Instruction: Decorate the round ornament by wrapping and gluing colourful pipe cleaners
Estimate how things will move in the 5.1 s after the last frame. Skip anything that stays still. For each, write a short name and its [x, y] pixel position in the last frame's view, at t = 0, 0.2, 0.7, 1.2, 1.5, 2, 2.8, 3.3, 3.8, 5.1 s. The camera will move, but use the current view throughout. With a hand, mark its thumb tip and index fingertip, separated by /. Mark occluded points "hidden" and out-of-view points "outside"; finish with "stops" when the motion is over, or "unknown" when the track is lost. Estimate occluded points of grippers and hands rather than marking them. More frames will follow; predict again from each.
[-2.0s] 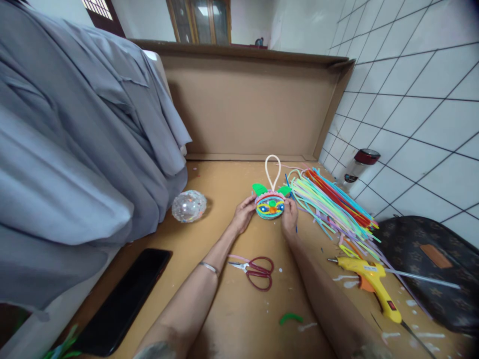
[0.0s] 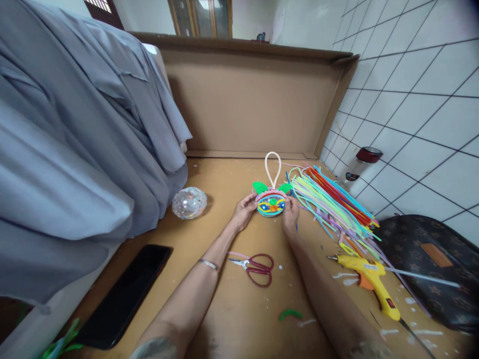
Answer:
left hand: [259, 204]/[257, 196] [259, 204]/[257, 196] [259, 204]/[258, 195] [258, 202]/[257, 195] [257, 200]/[258, 194] [259, 200]/[258, 194] [260, 206]/[264, 204] [261, 197]/[264, 195] [261, 194]/[263, 194] unknown

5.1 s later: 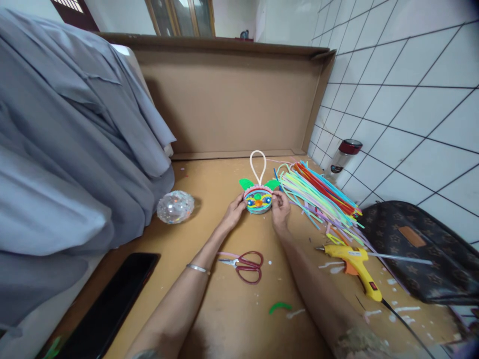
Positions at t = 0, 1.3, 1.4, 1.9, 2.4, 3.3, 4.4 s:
right hand: [274, 196]/[273, 194] [277, 196]/[275, 194] [279, 195]/[276, 194] [279, 195]/[276, 194] [281, 195]/[278, 193] [285, 194]/[281, 200] [262, 257]/[270, 256]

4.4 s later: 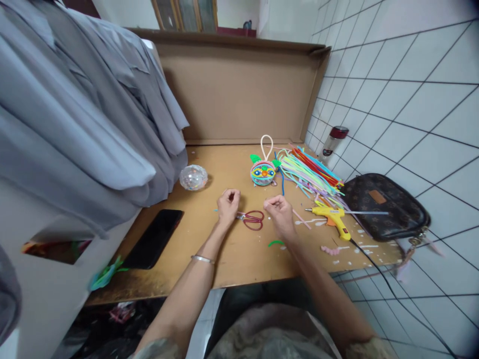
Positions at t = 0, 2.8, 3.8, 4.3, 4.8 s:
short pale pink pipe cleaner: [239, 212] [261, 183] [262, 179] [262, 182] [262, 183]
left hand: [238, 192]/[238, 197] [249, 188]/[252, 186] [248, 182]/[252, 181] [255, 185]/[256, 183] [255, 184]/[255, 184]

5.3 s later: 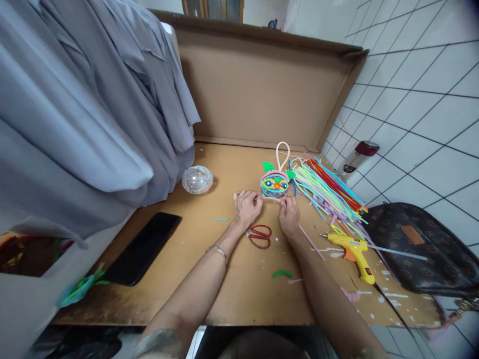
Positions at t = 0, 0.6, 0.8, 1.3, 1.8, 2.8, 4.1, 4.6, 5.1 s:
short pale pink pipe cleaner: [272, 199] [273, 200] [274, 200] [274, 202] [275, 202] [272, 204] [260, 210] stops
left hand: [258, 197]/[260, 200] [269, 201]/[270, 199] [272, 204]/[274, 202] [271, 205]/[273, 205] [272, 207]/[271, 212] [271, 210]/[270, 212] [263, 180]/[265, 181] stops
right hand: [283, 201]/[277, 203] [276, 201]/[273, 204] [276, 202]/[272, 205] [277, 202]/[272, 204] [277, 203]/[272, 207] [275, 205]/[273, 208] [275, 178]/[291, 173] [274, 182]/[290, 173] [274, 182]/[289, 173]

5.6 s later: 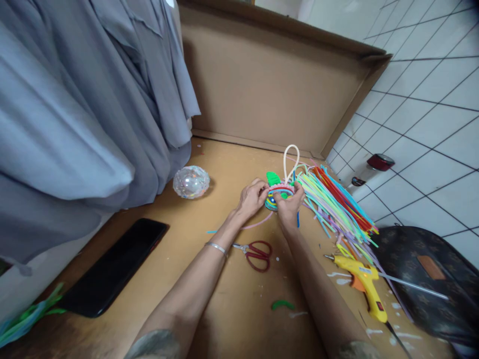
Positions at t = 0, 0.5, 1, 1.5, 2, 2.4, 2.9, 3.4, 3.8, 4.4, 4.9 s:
short pale pink pipe cleaner: [260, 222] [260, 222] [260, 222] [260, 222] [269, 219] [267, 200] [271, 197] [273, 183] [272, 182] [267, 184] [262, 187]
left hand: [268, 190]/[269, 191] [267, 190]/[269, 192] [263, 205]/[264, 207] [261, 216]/[261, 219] [266, 218]/[266, 221] [260, 201]/[263, 204] [267, 200]/[269, 200] [267, 189]/[269, 191] [269, 186]/[269, 188] [264, 180]/[267, 186] [262, 180]/[264, 188]
right hand: [276, 193]/[294, 182] [275, 192]/[293, 183] [278, 191]/[294, 182] [282, 190]/[291, 185] [289, 190]/[294, 185] [278, 200]/[270, 193] [280, 198]/[276, 197] [281, 187]/[279, 188] [282, 188]/[277, 182] [275, 191]/[269, 185] [294, 187]/[290, 181]

